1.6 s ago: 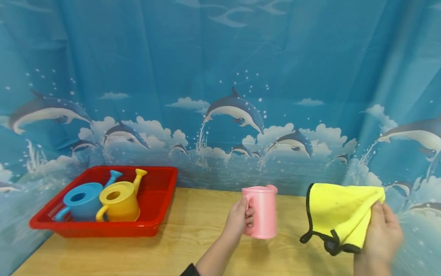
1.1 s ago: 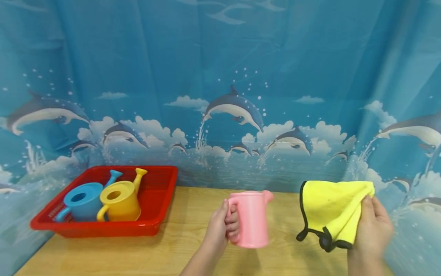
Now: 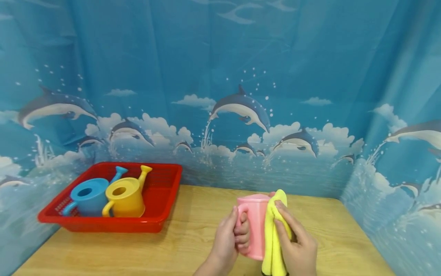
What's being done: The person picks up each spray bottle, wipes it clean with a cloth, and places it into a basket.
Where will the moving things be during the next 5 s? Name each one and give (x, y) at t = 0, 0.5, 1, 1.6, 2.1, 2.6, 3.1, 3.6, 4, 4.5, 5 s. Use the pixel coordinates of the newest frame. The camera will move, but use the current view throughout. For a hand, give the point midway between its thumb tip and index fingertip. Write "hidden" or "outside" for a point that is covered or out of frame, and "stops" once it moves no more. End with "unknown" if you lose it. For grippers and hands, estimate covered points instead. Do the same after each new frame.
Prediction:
pink watering can: (255, 225) (251, 217) (242, 210) (233, 209) (245, 216) (247, 217) (236, 205) (235, 204) (248, 219) (255, 227) (239, 210)
yellow cloth with black trim: (275, 232) (264, 232) (254, 229) (249, 230) (260, 235) (262, 233) (247, 228) (247, 235) (261, 235) (272, 237) (254, 237)
left hand: (238, 214) (244, 222) (228, 214) (211, 205) (239, 224) (242, 224) (221, 211) (217, 210) (235, 221) (241, 226) (221, 209)
right hand: (276, 214) (260, 220) (245, 229) (240, 234) (255, 222) (257, 219) (241, 231) (244, 231) (260, 220) (272, 213) (250, 229)

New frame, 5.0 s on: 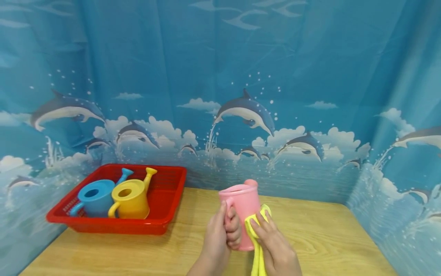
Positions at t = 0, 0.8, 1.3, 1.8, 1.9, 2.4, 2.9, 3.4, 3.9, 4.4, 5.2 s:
pink watering can: (243, 212) (259, 228) (249, 218) (235, 207) (238, 209) (257, 224) (269, 236) (259, 227) (234, 209) (265, 234) (260, 227)
yellow cloth with black trim: (258, 240) (277, 238) (267, 239) (255, 239) (257, 240) (275, 237) (292, 237) (282, 237) (263, 246) (292, 241) (288, 243)
left hand: (225, 211) (243, 225) (226, 214) (207, 204) (210, 205) (228, 219) (241, 231) (227, 221) (199, 205) (230, 227) (222, 223)
right hand: (254, 232) (278, 221) (266, 226) (256, 237) (257, 236) (277, 225) (294, 213) (284, 219) (264, 227) (293, 214) (285, 214)

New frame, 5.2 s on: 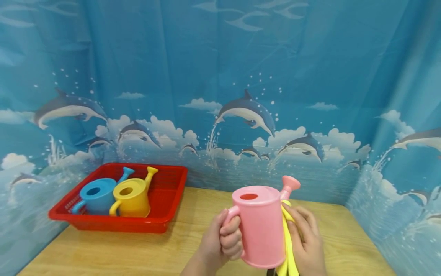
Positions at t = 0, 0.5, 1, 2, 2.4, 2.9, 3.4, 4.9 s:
pink watering can: (260, 226) (243, 212) (278, 242) (245, 210) (231, 204) (234, 206) (243, 229) (242, 234)
yellow cloth with black trim: (288, 242) (275, 247) (307, 239) (273, 248) (289, 241) (297, 236) (300, 234) (266, 248)
left hand: (223, 222) (206, 212) (250, 246) (216, 212) (222, 211) (238, 230) (246, 253) (262, 268)
right hand: (285, 214) (276, 220) (306, 207) (268, 222) (294, 210) (314, 203) (311, 206) (254, 247)

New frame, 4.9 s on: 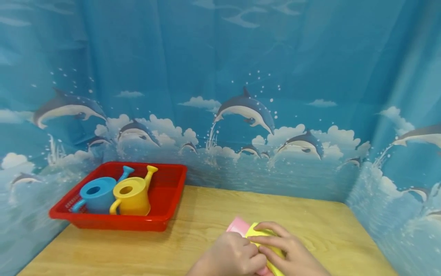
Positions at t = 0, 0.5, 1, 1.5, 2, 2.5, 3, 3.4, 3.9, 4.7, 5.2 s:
pink watering can: (241, 232) (265, 273) (256, 263) (246, 245) (262, 259) (249, 250) (241, 240) (249, 246) (248, 247) (241, 239) (248, 244)
yellow cloth with black trim: (265, 245) (267, 254) (273, 252) (278, 252) (266, 244) (279, 248) (281, 249) (276, 237) (268, 233) (285, 245) (270, 232)
left hand: (261, 265) (263, 269) (252, 260) (248, 259) (253, 264) (239, 252) (235, 255) (243, 265) (236, 264) (230, 253) (238, 264)
right hand: (253, 245) (233, 230) (240, 234) (259, 242) (236, 227) (250, 227) (264, 227) (246, 217) (239, 213) (264, 220) (243, 211)

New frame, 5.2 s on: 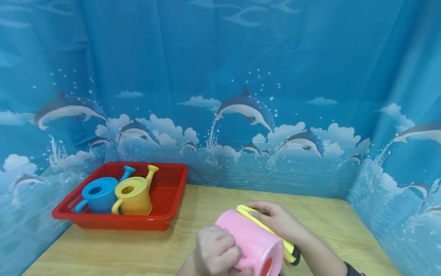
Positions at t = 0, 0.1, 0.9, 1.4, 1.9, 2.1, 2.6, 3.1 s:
pink watering can: (249, 242) (250, 243) (228, 233) (233, 236) (242, 241) (245, 243) (239, 240) (230, 234)
yellow cloth with black trim: (271, 230) (265, 227) (275, 240) (283, 247) (283, 245) (285, 247) (290, 250) (287, 227)
left hand: (240, 262) (240, 263) (212, 243) (217, 250) (232, 263) (234, 264) (221, 254) (203, 234)
right hand: (245, 210) (242, 208) (262, 231) (251, 224) (239, 219) (240, 221) (254, 231) (277, 201)

